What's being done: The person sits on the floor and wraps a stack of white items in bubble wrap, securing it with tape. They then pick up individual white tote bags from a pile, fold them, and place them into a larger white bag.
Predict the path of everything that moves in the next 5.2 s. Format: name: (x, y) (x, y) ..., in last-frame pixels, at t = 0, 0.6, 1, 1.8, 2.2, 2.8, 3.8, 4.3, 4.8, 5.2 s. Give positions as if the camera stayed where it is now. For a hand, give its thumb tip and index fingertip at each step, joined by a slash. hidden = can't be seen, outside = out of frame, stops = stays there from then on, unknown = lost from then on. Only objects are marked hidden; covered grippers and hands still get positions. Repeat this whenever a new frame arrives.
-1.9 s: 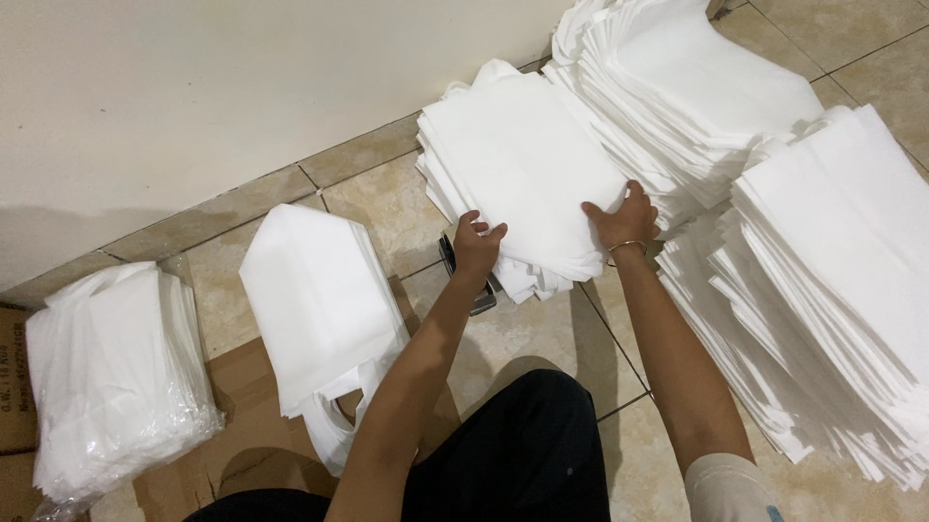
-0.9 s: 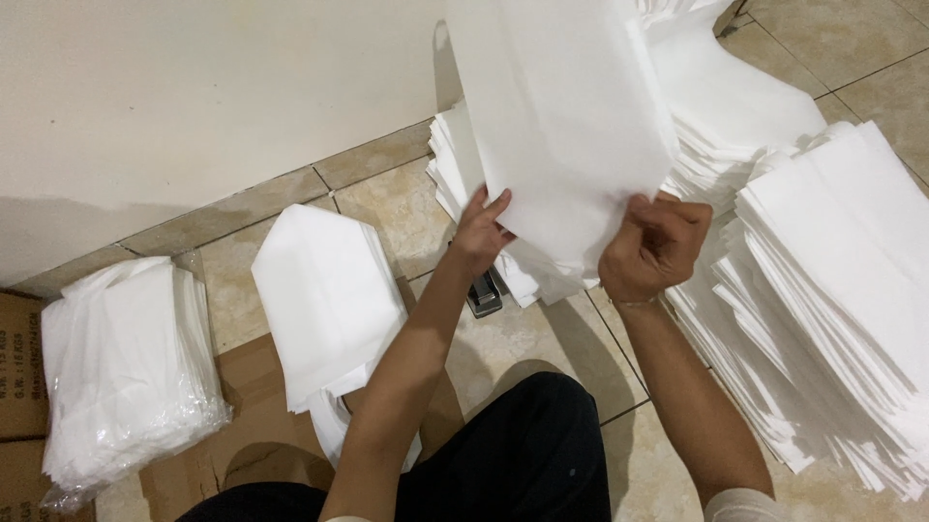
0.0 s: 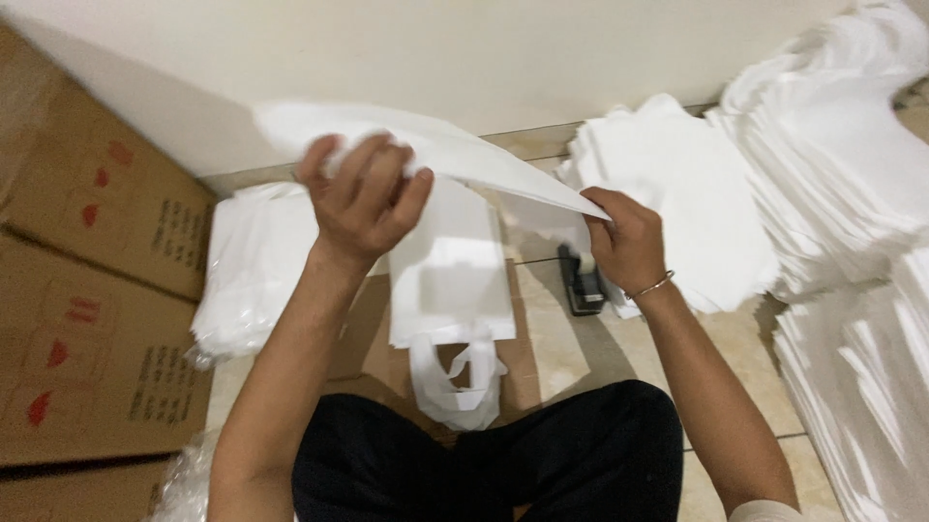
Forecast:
white tote bag: (436, 152) (442, 195) (447, 254) (442, 250) (445, 256) (444, 256) (452, 264) stops
left hand: (409, 163)/(428, 178) (411, 275)/(408, 257) (418, 303)/(403, 290) (402, 307)/(393, 291) (407, 313)/(395, 300) (412, 306)/(390, 296) (430, 211)/(408, 203) (431, 210)/(405, 203) (407, 281)/(377, 279) (423, 308)/(400, 286)
right hand: (587, 212)/(580, 195) (508, 260)/(512, 251) (496, 318)/(492, 326) (483, 348)/(485, 330) (517, 302)/(528, 299) (495, 316)/(510, 294) (482, 275)/(506, 251) (499, 269)/(505, 254) (511, 273)/(518, 269) (510, 302)/(516, 290)

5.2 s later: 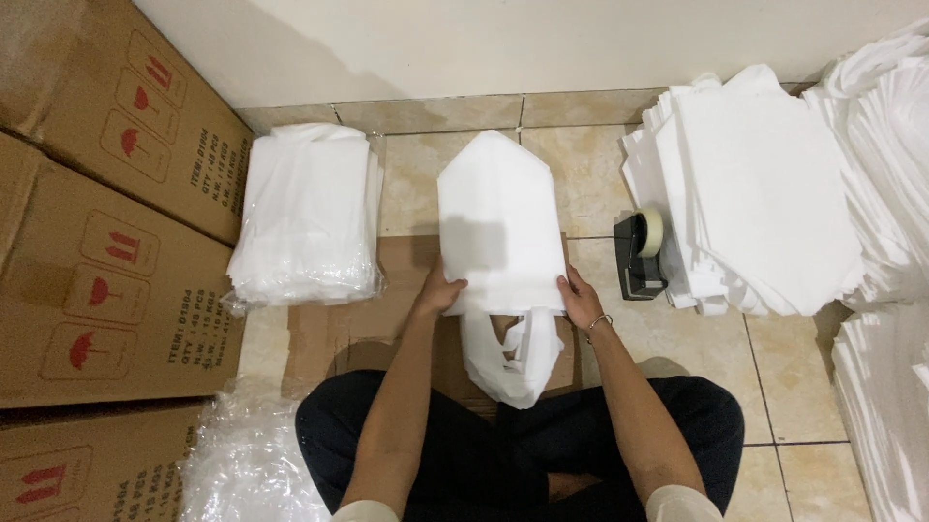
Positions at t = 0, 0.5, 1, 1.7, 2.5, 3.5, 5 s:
white tote bag: (765, 191) (765, 191) (765, 191) (765, 191) (767, 184) (661, 90) (509, 218)
left hand: (469, 275)/(445, 250) (467, 279)/(451, 252) (465, 269)/(443, 248) (583, 245)/(576, 222) (693, 224)/(671, 205) (568, 37)/outside (460, 287)/(439, 265)
right hand: (560, 278)/(564, 266) (565, 274)/(566, 262) (561, 269)/(563, 255) (706, 238)/(712, 229) (790, 244)/(831, 234) (717, 162)/(715, 169) (555, 293)/(560, 285)

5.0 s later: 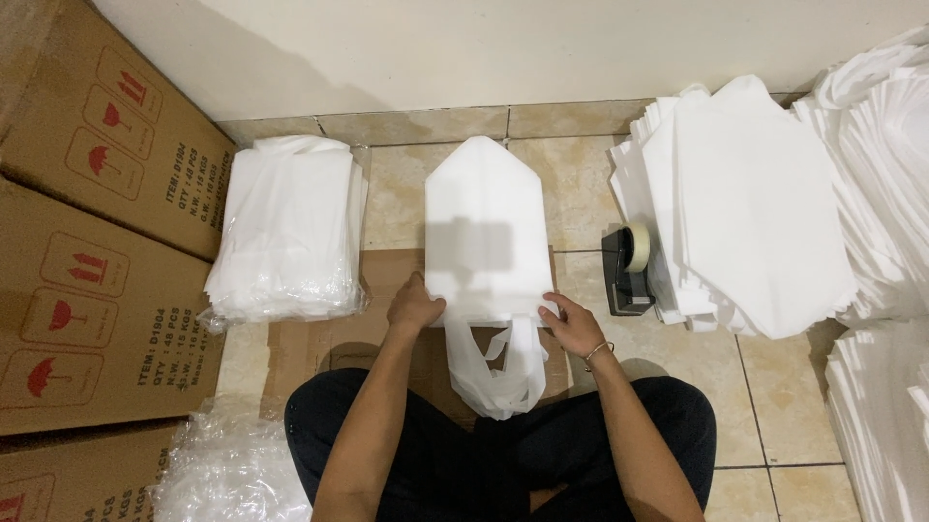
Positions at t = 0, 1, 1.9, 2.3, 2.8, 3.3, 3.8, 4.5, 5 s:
white tote bag: (488, 235) (545, 252) (545, 252) (545, 252) hidden hidden hidden hidden hidden
white tote bag: (762, 207) (747, 204) (770, 114) (600, 124) (485, 229) (484, 224) (485, 233) stops
left hand: (441, 303)/(420, 280) (675, 253)/(648, 234) (789, 94)/(810, 102) (512, 187)/(428, 117) (449, 291)/(423, 262) (442, 288)/(426, 264) (439, 288)/(431, 262) (457, 269)/(436, 245) (544, 286)/(541, 269)
right hand: (539, 309)/(545, 300) (785, 280)/(817, 274) (833, 226)/(859, 182) (651, 236)/(646, 231) (540, 292)/(545, 290) (531, 327)/(548, 303) (535, 298)/(556, 280) (564, 290)/(577, 272) (665, 238)/(687, 223)

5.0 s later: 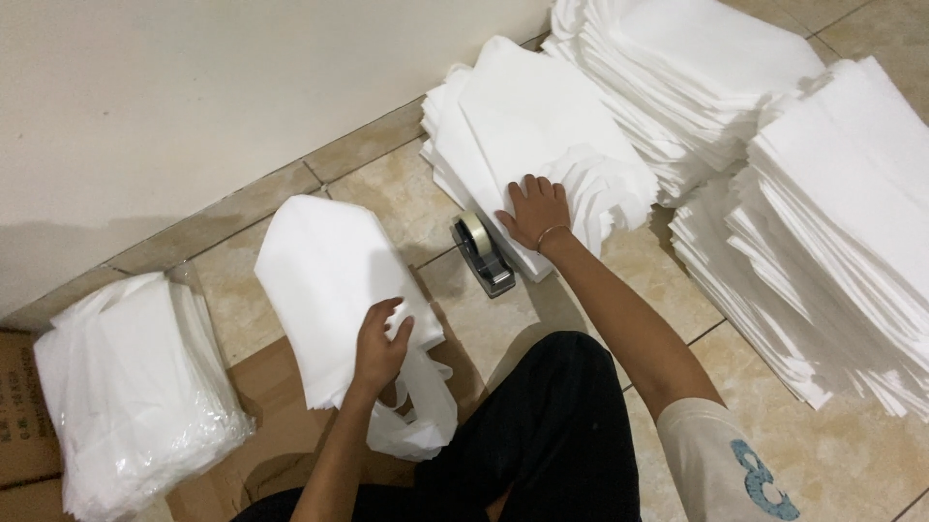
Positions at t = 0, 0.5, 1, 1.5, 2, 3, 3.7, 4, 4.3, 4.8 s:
white tote bag: (549, 130) (549, 130) (543, 131) (551, 75) (596, 60) (324, 291) (343, 297) (337, 303) stops
left hand: (409, 316)/(402, 299) (520, 191)/(483, 184) (510, 183)/(497, 186) (550, 120)/(546, 123) (614, 118)/(606, 120) (309, 344)/(276, 312) (321, 345)/(296, 322) (319, 345)/(297, 329) (348, 323)/(333, 308) (509, 226)/(486, 210)
right hand: (499, 211)/(512, 188) (553, 183)/(565, 162) (547, 196)/(559, 171) (548, 190)/(556, 142) (595, 146)/(586, 114) (428, 364)/(422, 356) (422, 389)/(421, 381) (422, 350)/(432, 326) (429, 336)/(435, 315) (576, 173)/(587, 160)

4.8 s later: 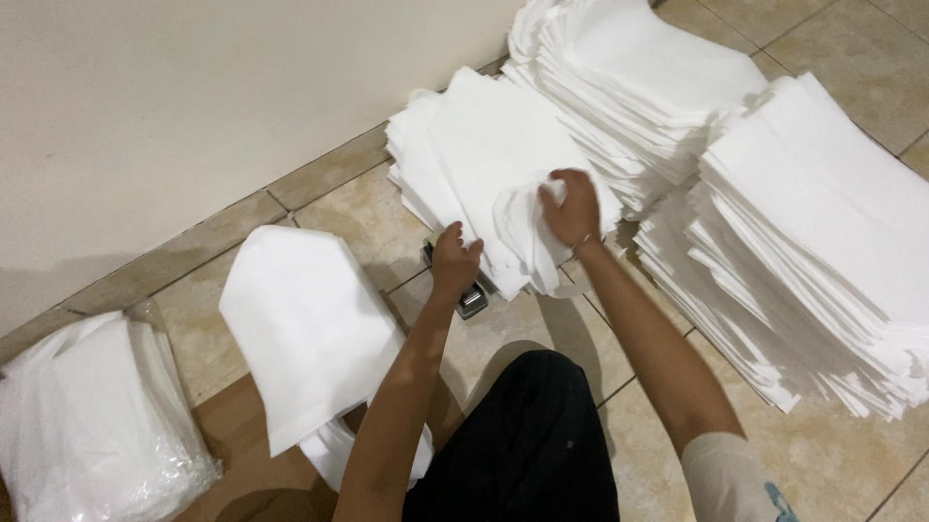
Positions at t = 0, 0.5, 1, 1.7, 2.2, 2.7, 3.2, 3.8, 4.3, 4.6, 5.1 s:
white tote bag: (515, 160) (514, 167) (555, 96) (298, 211) (310, 333) (315, 315) (307, 326) stops
white tote bag: hidden hidden hidden (510, 165) (510, 165) (510, 165) (510, 165) (510, 165) (519, 158) (540, 131) (466, 137)
left hand: (480, 243)/(458, 227) (486, 237)/(465, 224) (497, 183)/(468, 171) (223, 293)/(195, 258) (281, 382)/(264, 356) (287, 353)/(255, 340) (293, 350)/(273, 337) (493, 237)/(480, 221) (506, 236)/(488, 224) (520, 259)/(501, 236) (459, 132)/(437, 106)
right hand: (543, 189)/(552, 176) (589, 192)/(605, 177) (595, 127)/(588, 123) (493, 229)/(440, 189) (393, 421)/(386, 410) (403, 422)/(401, 433) (424, 380)/(432, 381) (599, 192)/(614, 184) (607, 170)/(611, 168) (628, 110)/(631, 109) (484, 235)/(486, 234)

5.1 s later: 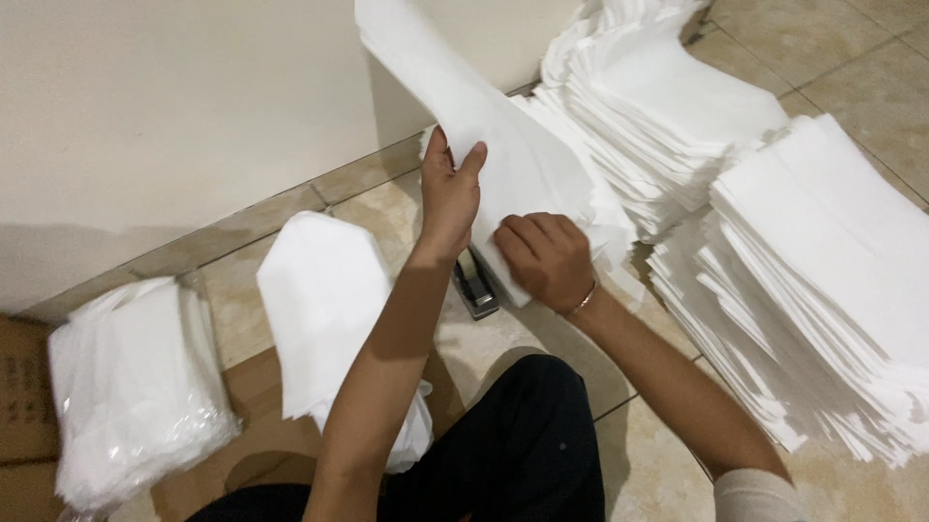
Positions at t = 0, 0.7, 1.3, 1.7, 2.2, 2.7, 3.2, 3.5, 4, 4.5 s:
white tote bag: (486, 145) (298, 288) (330, 301) (336, 303) stops
white tote bag: hidden (536, 179) (536, 179) (536, 179) (536, 179) (536, 179) (530, 172) (516, 126) (545, 143) (544, 189)
left hand: (482, 140)/(465, 117) (269, 314)/(241, 299) (303, 331)/(276, 318) (306, 330)/(281, 319) (338, 313)/(331, 301) (507, 252)/(487, 237) (497, 224)/(486, 220) (495, 173)/(496, 163) (493, 203)/(476, 180) (493, 244)/(480, 239)
right hand: (495, 235)/(497, 234) (399, 334)/(361, 352) (404, 403)/(400, 393) (409, 415)/(405, 412) (488, 334)/(486, 333) (619, 217)/(634, 214) (595, 228)/(606, 222) (611, 194)/(623, 186) (524, 227)/(536, 213) (579, 184)/(602, 197)

